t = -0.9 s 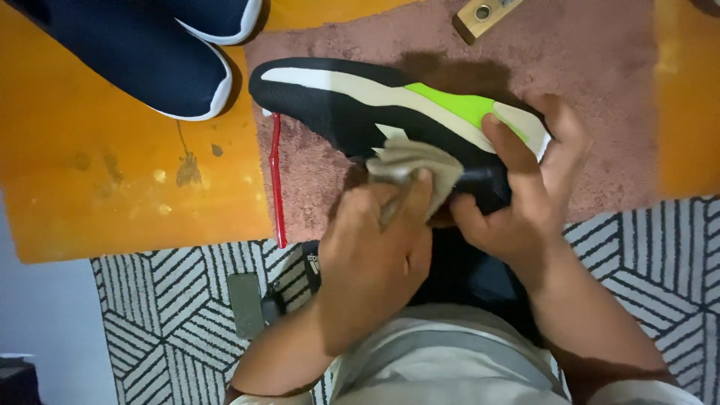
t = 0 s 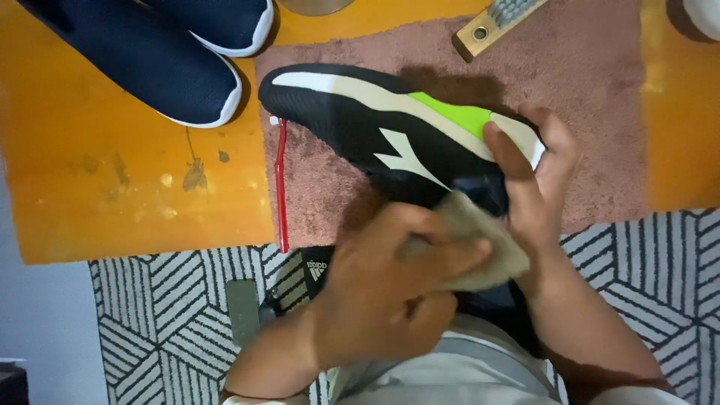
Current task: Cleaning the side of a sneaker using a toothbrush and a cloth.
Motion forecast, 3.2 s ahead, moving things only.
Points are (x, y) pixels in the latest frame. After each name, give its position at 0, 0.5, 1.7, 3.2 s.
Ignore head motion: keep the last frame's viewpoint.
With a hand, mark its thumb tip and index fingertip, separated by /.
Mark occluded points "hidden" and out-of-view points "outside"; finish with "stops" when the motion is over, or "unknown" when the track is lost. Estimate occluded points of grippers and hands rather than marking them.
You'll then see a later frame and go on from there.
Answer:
small grey-beige cloth: (478, 239) (425, 140) (401, 187) (231, 165)
left hand: (430, 276)/(478, 244) (434, 194)/(435, 137) (397, 233)/(407, 189) (251, 191)/(223, 161)
right hand: (495, 141)/(518, 114) (458, 193)/(490, 134) (468, 191)/(488, 133) (461, 194)/(486, 126)

